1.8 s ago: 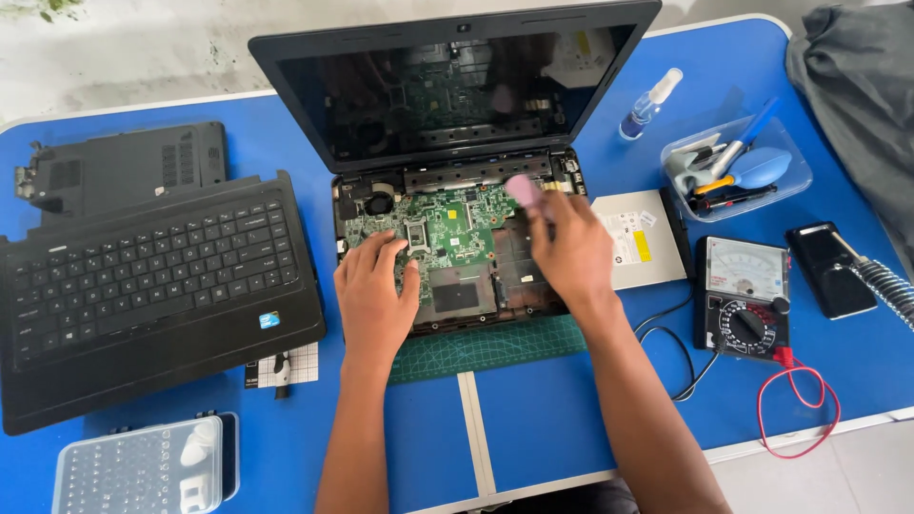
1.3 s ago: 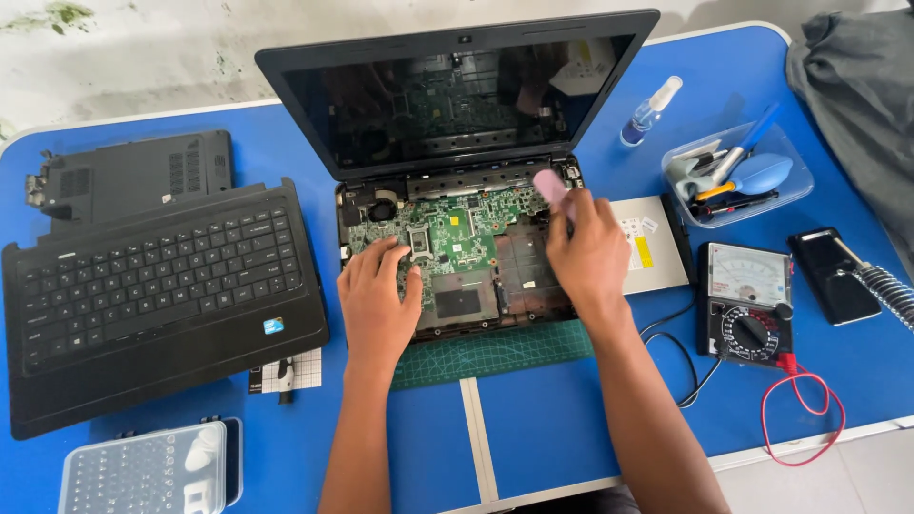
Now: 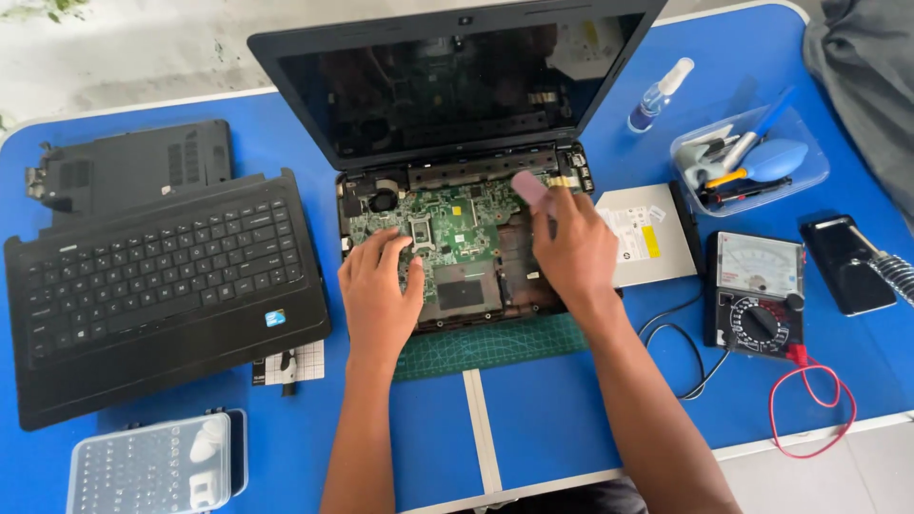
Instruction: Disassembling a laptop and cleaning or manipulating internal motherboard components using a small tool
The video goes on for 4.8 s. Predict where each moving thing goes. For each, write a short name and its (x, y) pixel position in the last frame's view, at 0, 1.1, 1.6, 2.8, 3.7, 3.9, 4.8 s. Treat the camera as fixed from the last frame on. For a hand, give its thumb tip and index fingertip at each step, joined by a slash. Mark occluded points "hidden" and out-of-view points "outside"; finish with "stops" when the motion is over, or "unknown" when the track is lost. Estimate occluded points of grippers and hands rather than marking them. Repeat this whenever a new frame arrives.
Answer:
pink cleaning brush: (534, 193) (524, 198) (518, 197) (507, 200) (520, 196) (521, 195) (531, 189)
right hand: (537, 213)/(548, 201) (527, 217)/(535, 209) (521, 219)/(531, 205) (513, 226)/(519, 203) (530, 217)/(535, 200) (529, 216)/(537, 200) (539, 213)/(547, 196)

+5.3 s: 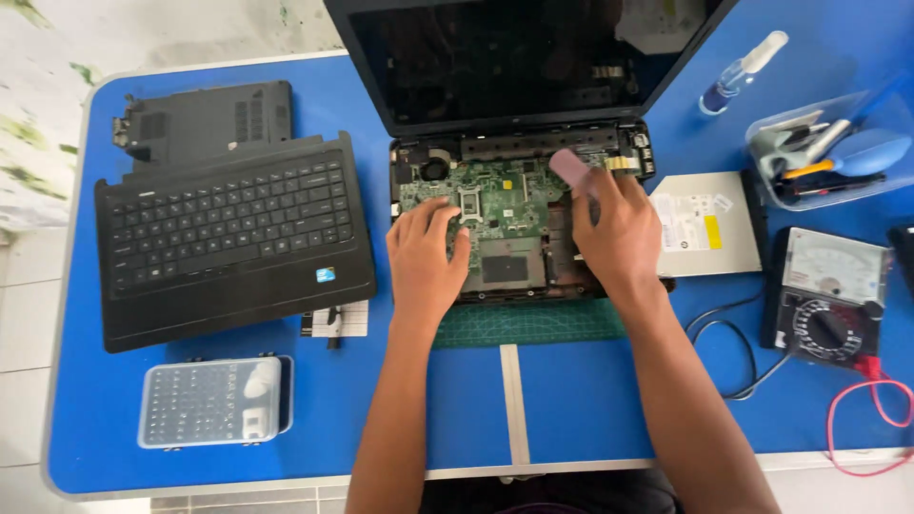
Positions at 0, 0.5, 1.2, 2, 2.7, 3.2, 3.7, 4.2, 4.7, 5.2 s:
pink cleaning brush: (574, 171) (573, 172) (574, 166) (577, 170) (581, 167) (586, 163) (579, 169) (582, 167) (558, 176) (555, 177)
right hand: (581, 198)/(589, 181) (580, 195)/(585, 183) (576, 184)/(590, 179) (584, 193)/(590, 173) (589, 192)/(597, 180) (588, 192)/(597, 173) (586, 195)/(592, 180) (587, 195)/(596, 180) (565, 202)/(570, 185) (562, 202)/(564, 189)

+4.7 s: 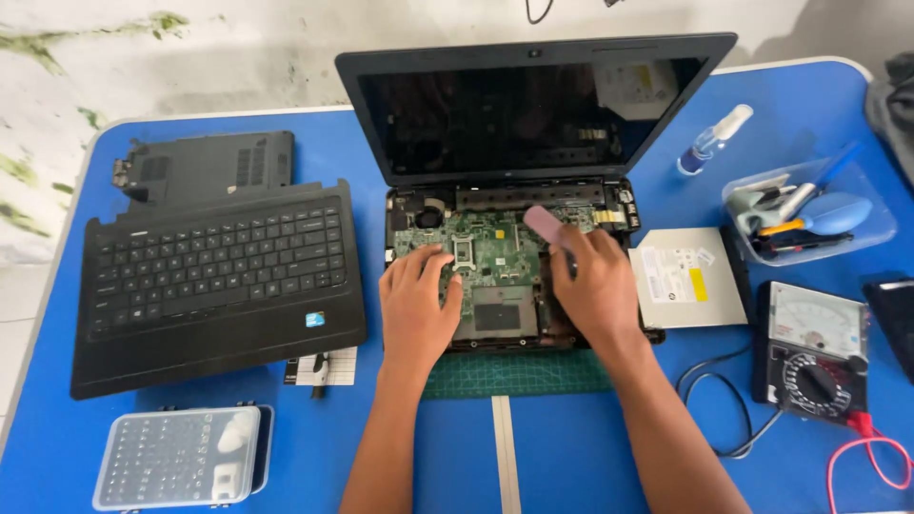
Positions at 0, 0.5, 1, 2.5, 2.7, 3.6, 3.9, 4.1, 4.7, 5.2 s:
pink cleaning brush: (548, 227) (545, 228) (540, 232) (537, 241) (552, 230) (539, 250) (534, 258) (530, 261) (532, 254) (526, 252)
right hand: (555, 252)/(560, 236) (552, 251)/(554, 239) (550, 253)/(553, 242) (536, 260)/(541, 254) (554, 253)/(558, 243) (544, 269)/(547, 251) (539, 270)/(542, 252) (538, 276)/(540, 259) (538, 271)/(543, 253) (529, 269)/(537, 252)

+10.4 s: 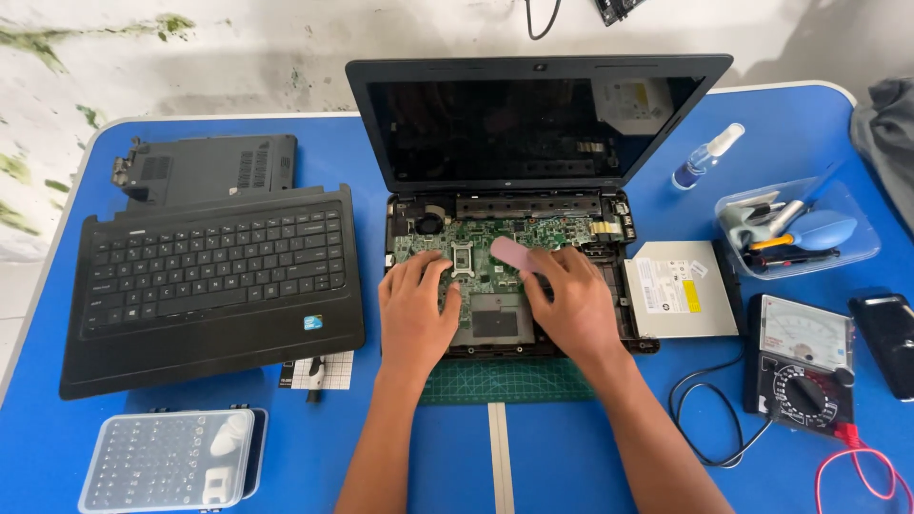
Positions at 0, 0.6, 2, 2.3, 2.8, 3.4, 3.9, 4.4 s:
pink cleaning brush: (516, 256) (508, 265) (503, 264) (502, 269) (496, 277) (507, 270) (489, 285) (502, 271)
left hand: (451, 284)/(449, 266) (452, 284)/(452, 266) (452, 286)/(450, 267) (452, 287)/(450, 267) (451, 285)/(449, 267) (433, 283)/(450, 268) (427, 281)/(449, 268) (442, 281)/(450, 271)
right hand: (528, 276)/(530, 262) (517, 279)/(521, 265) (513, 284)/(515, 265) (514, 285)/(513, 270) (509, 294)/(502, 277) (521, 288)/(516, 269) (502, 302)/(495, 285) (515, 287)/(514, 272)

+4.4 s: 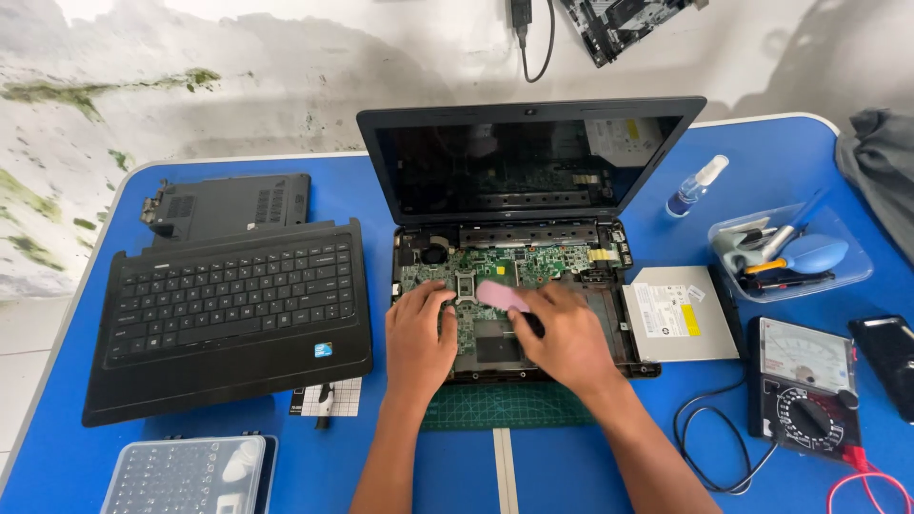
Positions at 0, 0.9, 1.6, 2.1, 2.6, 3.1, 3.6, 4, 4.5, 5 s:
pink cleaning brush: (503, 297) (512, 290) (529, 281) (529, 284) (518, 290) (513, 300) (504, 300) (517, 288) (537, 277) (536, 283)
right hand: (515, 312)/(514, 297) (520, 305)/(523, 292) (540, 297)/(540, 287) (538, 298)/(539, 288) (526, 303)/(526, 293) (522, 312)/(517, 300) (517, 315)/(512, 301) (525, 306)/(524, 295) (549, 294)/(546, 283) (549, 301)/(544, 285)

